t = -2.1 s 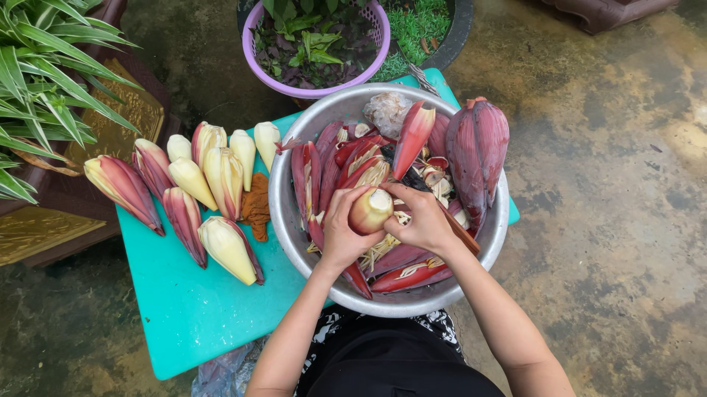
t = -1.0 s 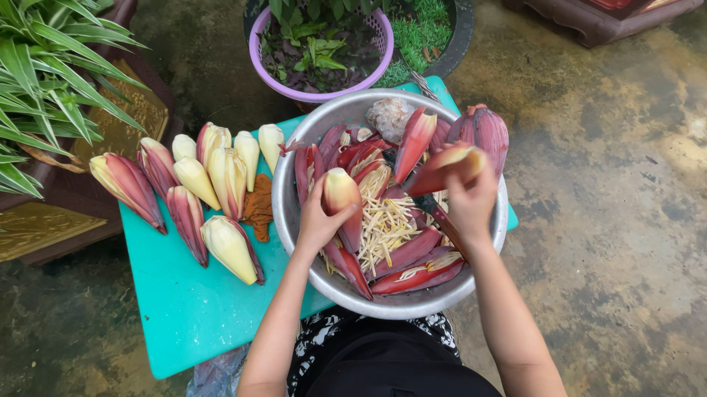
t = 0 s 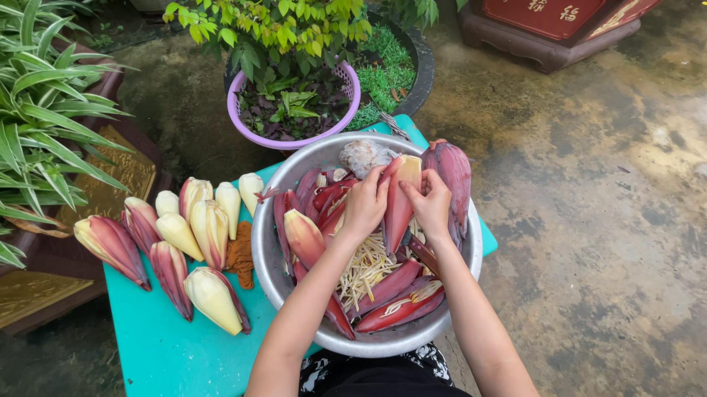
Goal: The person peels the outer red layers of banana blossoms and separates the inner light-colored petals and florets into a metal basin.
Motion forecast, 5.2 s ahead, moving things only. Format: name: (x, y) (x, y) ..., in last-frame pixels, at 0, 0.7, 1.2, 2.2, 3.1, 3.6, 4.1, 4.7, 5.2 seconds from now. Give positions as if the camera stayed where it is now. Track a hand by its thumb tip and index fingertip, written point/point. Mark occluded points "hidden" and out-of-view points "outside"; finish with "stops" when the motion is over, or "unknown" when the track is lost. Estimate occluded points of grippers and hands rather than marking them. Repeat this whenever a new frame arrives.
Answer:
banana blossom heart: (305, 238) (305, 238) (304, 240) (359, 216) (342, 233) (362, 243) (369, 242) (325, 248) (314, 240)
wooden-handled knife: (421, 251) (421, 251) (375, 226) (391, 239) (385, 222) (338, 215) stops
red banana blossom bract: (390, 187) (362, 199) (386, 161) (386, 161) hidden hidden hidden hidden hidden
red bract with yellow base: (403, 201) (376, 190) (387, 160) stops
pink and yellow bract: hidden hidden hidden hidden hidden hidden hidden (371, 236) (407, 177)
left hand: (386, 179)/(386, 167) (367, 214)/(352, 183) (320, 243)/(281, 226) (364, 235)/(352, 200) (353, 256)/(346, 208) (385, 268)/(358, 223) (384, 258)/(362, 220) (325, 271)/(318, 225) (319, 246)/(299, 214)
right hand: (403, 181)/(410, 181) (378, 193)/(380, 187) (392, 230)/(399, 214) (420, 291)/(424, 265) (389, 254)/(404, 232) (375, 245)/(369, 214) (388, 250)/(376, 216) (383, 239)/(373, 221) (416, 175)/(412, 158)

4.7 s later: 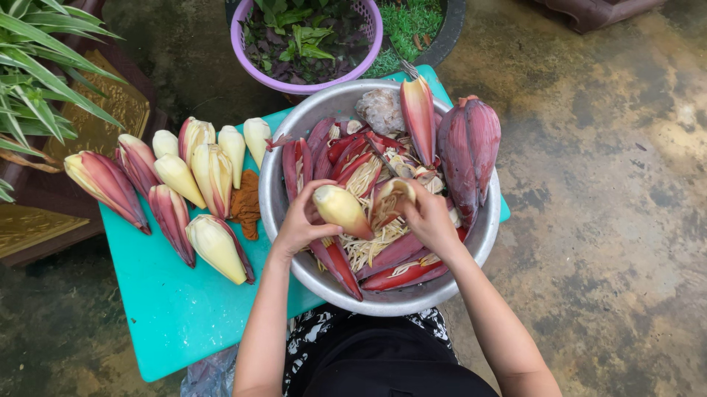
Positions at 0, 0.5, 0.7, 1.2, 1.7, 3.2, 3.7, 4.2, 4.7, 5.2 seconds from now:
banana blossom heart: (342, 211) (328, 201) (335, 203) (344, 202) (366, 185) (371, 206) (369, 207) (363, 203) (353, 204) (338, 200)
wooden-handled knife: (389, 165) (389, 165) (389, 165) (389, 165) (400, 183) (401, 192) stops
pink and yellow bract: (390, 202) (438, 141) (449, 95) (416, 114) stops
peach and cream bract: hidden hidden hidden hidden hidden hidden hidden hidden (377, 198) (370, 177)
left hand: (341, 234)/(336, 185) (333, 207)/(314, 171) (338, 208)/(319, 169) (359, 213)/(330, 171) (377, 204)/(362, 163) (380, 230)/(375, 178) (387, 219)/(365, 182) (380, 218)/(362, 184) (367, 224)/(352, 181) (351, 227)/(343, 177)
right hand: (403, 205)/(394, 186) (450, 140)/(448, 121) (463, 83)/(465, 72) (417, 107)/(432, 88) (413, 220)/(420, 193) (402, 218)/(404, 186) (386, 214)/(384, 187) (382, 212)/(373, 178) (387, 217)/(369, 177) (390, 186)/(374, 160)

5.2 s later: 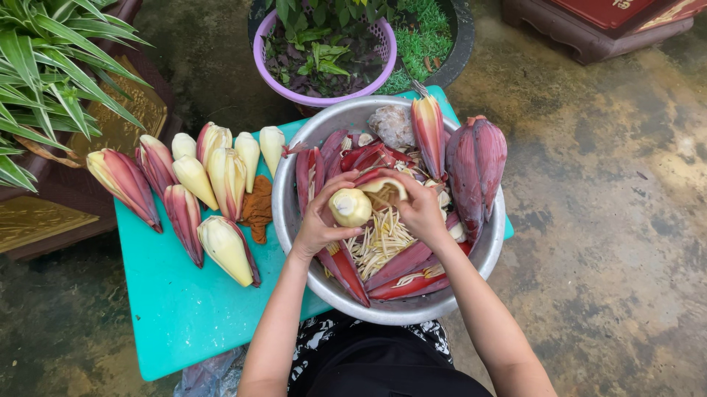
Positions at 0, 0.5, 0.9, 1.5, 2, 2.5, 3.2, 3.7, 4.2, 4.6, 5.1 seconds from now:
banana blossom heart: (349, 207) (333, 201) (351, 189) (346, 172) (347, 181) (377, 190) (389, 191) (381, 195) (375, 213) (383, 228) (382, 232)
wooden-handled knife: (420, 197) (420, 197) (420, 197) (420, 197) (420, 197) (434, 204) (450, 204) (435, 191) (427, 185) stops
peach and cream bract: (382, 186) (423, 166) (436, 144) (430, 126) (428, 133) (433, 125) stops
left hand: (360, 234)/(355, 186) (349, 220)/(330, 177) (366, 211)/(348, 164) (358, 185)/(338, 156) (353, 192)/(332, 162) (386, 206)/(371, 178) (387, 204)/(385, 174) (386, 209)/(382, 178) (384, 222)/(375, 186) (398, 251)/(382, 207) (391, 252)/(386, 206)
right hand: (399, 197)/(385, 171) (436, 164)/(436, 139) (451, 141)/(445, 121) (437, 111)/(436, 103) (424, 118)/(441, 113) (423, 234)/(428, 217) (426, 260)/(432, 251) (408, 223)/(416, 210) (387, 223)/(392, 206) (399, 234)/(393, 206) (403, 238)/(393, 211)

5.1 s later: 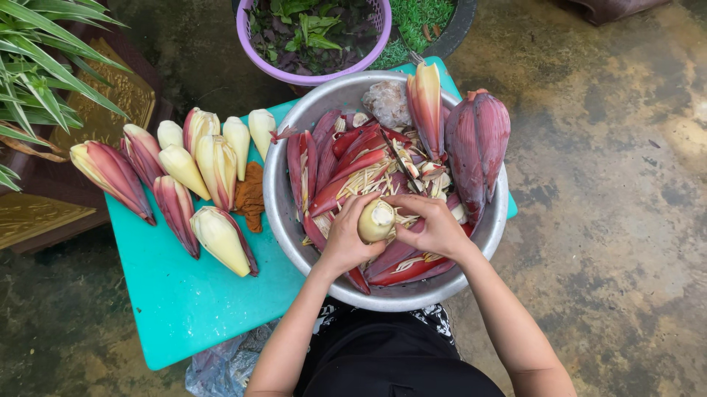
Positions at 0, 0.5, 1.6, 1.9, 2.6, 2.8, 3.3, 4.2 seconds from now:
banana blossom heart: (376, 221) (374, 222) (353, 209) (347, 208) (331, 186) (326, 185) (326, 183) (339, 181)
pale yellow bract with pink tip: hidden hidden (370, 200) (369, 192) (413, 153) (451, 106) (431, 99) (426, 103)
left hand: (386, 241)/(379, 193) (388, 238)/(377, 197) (371, 229)/(355, 182) (361, 229)/(351, 180) (350, 204)/(334, 167) (346, 191)/(320, 162) (347, 189)/(317, 161) (354, 194)/(325, 157)
right hand: (397, 226)/(386, 198) (393, 221)/(384, 203) (378, 218)/(367, 190) (384, 202)/(371, 179) (422, 150)/(416, 127) (457, 103)/(457, 89) (445, 93)/(446, 87) (431, 101)/(440, 109)

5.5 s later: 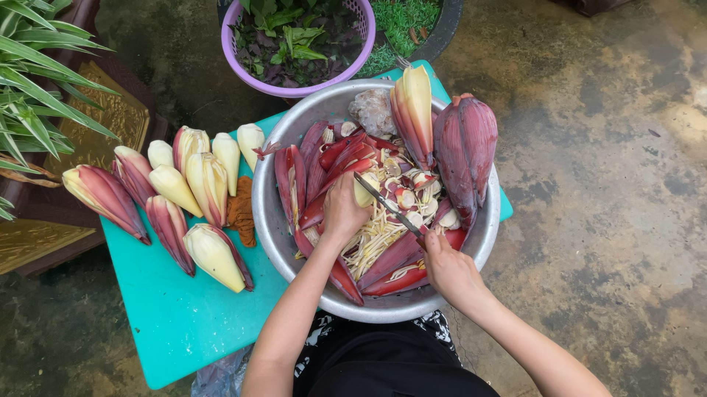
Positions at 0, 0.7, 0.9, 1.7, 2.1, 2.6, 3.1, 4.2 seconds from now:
banana blossom heart: (365, 190) (346, 187) (343, 188) (364, 213) (368, 221) (363, 208) (350, 217) (354, 213)
wooden-handled knife: (405, 221) (376, 198) (378, 187) (339, 200) stops
left hand: (370, 205)/(356, 177) (357, 197)/(339, 179) (355, 199)/(338, 174) (376, 236)/(361, 192) (383, 235)/(363, 202) (364, 234)/(353, 184) (372, 232)/(348, 193) (371, 231)/(351, 193)
right hand: (427, 253)/(430, 235) (397, 219)/(396, 202) (392, 210)/(393, 190) (380, 226)/(377, 195) (386, 226)/(378, 201) (375, 227)/(373, 195) (376, 230)/(370, 205) (377, 228)/(363, 194)

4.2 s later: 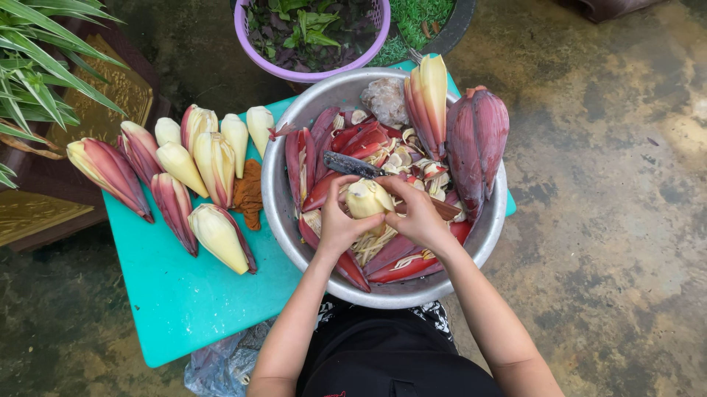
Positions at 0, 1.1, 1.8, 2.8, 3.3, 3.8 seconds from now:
banana blossom heart: (365, 200) (341, 183) (310, 200) stops
pale yellow bract with pink tip: (433, 97) (433, 97) (433, 97) (449, 114) (437, 135) (443, 128)
cream inner bract: (382, 197) (413, 162) (440, 173) (469, 150) (450, 141) (446, 144)
left hand: (382, 217)/(363, 178) (363, 195)/(328, 152) (423, 166)/(427, 154) (435, 106)/(434, 92) (432, 127)/(430, 116) (433, 149)/(427, 130)
right hand: (388, 215)/(376, 179) (411, 171)/(417, 152) (443, 174)/(441, 155) (472, 146)/(469, 140) (448, 139)/(452, 138) (442, 143)/(456, 146)

